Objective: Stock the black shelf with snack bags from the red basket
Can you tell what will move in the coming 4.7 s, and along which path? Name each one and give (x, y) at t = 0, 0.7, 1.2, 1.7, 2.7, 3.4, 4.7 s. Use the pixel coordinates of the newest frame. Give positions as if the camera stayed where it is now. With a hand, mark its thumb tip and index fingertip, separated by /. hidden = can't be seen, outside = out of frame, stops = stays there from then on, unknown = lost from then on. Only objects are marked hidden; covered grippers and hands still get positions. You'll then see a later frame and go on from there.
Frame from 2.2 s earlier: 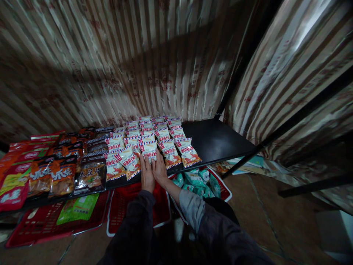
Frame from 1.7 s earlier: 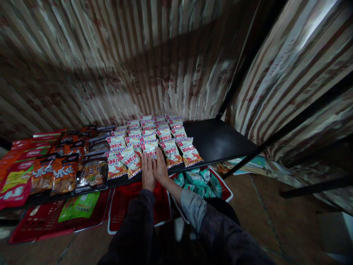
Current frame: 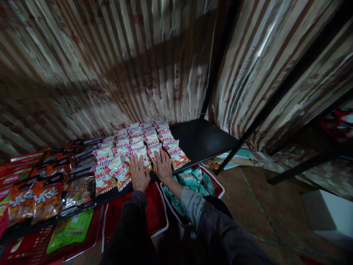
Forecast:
right hand: (155, 162)/(155, 152) (170, 159)/(174, 146) (170, 156)/(175, 146) (169, 158)/(173, 147) (171, 157)/(172, 146) (175, 158)/(176, 147) (173, 159)/(173, 149)

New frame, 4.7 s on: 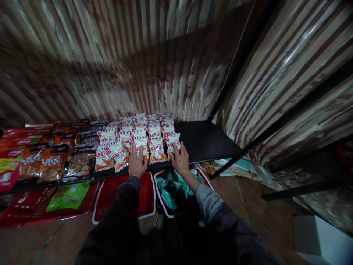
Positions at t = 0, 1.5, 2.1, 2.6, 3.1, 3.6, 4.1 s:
right hand: (172, 154)/(174, 144) (153, 167)/(152, 154) (120, 163)/(120, 152) (136, 154)/(136, 143) (135, 155)/(135, 144) (131, 161)/(129, 149) (103, 168)/(104, 156)

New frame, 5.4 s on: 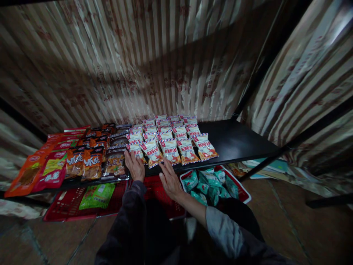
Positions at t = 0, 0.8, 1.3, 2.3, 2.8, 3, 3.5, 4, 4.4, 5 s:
left hand: (138, 157)/(132, 150) (160, 157)/(152, 148) (158, 159)/(152, 148) (160, 159)/(154, 150) (177, 164)/(172, 152) stops
right hand: (161, 174)/(158, 161) (179, 174)/(177, 163) (169, 166)/(166, 157) (166, 163)/(165, 151) (186, 156)/(189, 144) (186, 155)/(188, 144) (187, 153)/(188, 143) (184, 154)/(186, 143) (184, 154)/(186, 143) (202, 155)/(205, 143)

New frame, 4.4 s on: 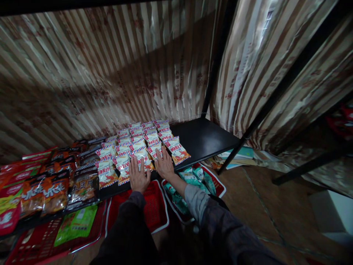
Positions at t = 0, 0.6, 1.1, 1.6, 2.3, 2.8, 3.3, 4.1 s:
left hand: (148, 170)/(143, 158) (148, 171)/(142, 159) (180, 164)/(176, 154) (179, 161)/(174, 152) (168, 169)/(168, 159) (146, 170)/(140, 160) (137, 154)/(131, 147) (138, 149)/(132, 145)
right hand: (156, 160)/(157, 150) (172, 159)/(172, 147) (180, 154)/(183, 143) (177, 152)/(178, 142) (177, 152)/(179, 142) (159, 158)/(157, 147) stops

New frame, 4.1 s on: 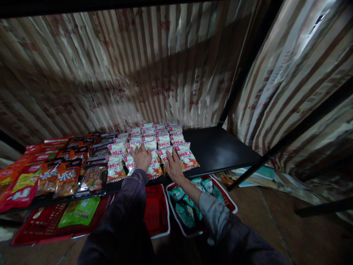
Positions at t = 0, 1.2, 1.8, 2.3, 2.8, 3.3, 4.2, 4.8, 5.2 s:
left hand: (149, 149)/(143, 144) (155, 183)/(151, 170) (121, 175)/(115, 166) (122, 172)/(112, 164) (121, 171)/(112, 163) (111, 150)/(108, 148) (113, 148)/(113, 145) (123, 161)/(124, 154) (130, 171)/(130, 163)
right hand: (167, 161)/(167, 151) (159, 177)/(158, 164) (136, 181)/(133, 169) (128, 182)/(126, 170) (130, 180)/(128, 167) (129, 178)/(126, 166) (128, 178)/(126, 165) (129, 180)/(129, 166) (129, 184)/(132, 168)

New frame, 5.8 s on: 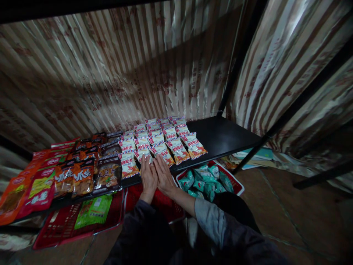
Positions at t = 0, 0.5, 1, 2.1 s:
left hand: (151, 165)/(150, 156) (164, 160)/(159, 152) (164, 160)/(159, 152) (189, 163)/(188, 153)
right hand: (155, 173)/(154, 159) (166, 164)/(166, 153) (167, 164)/(166, 153) (197, 153)/(197, 143)

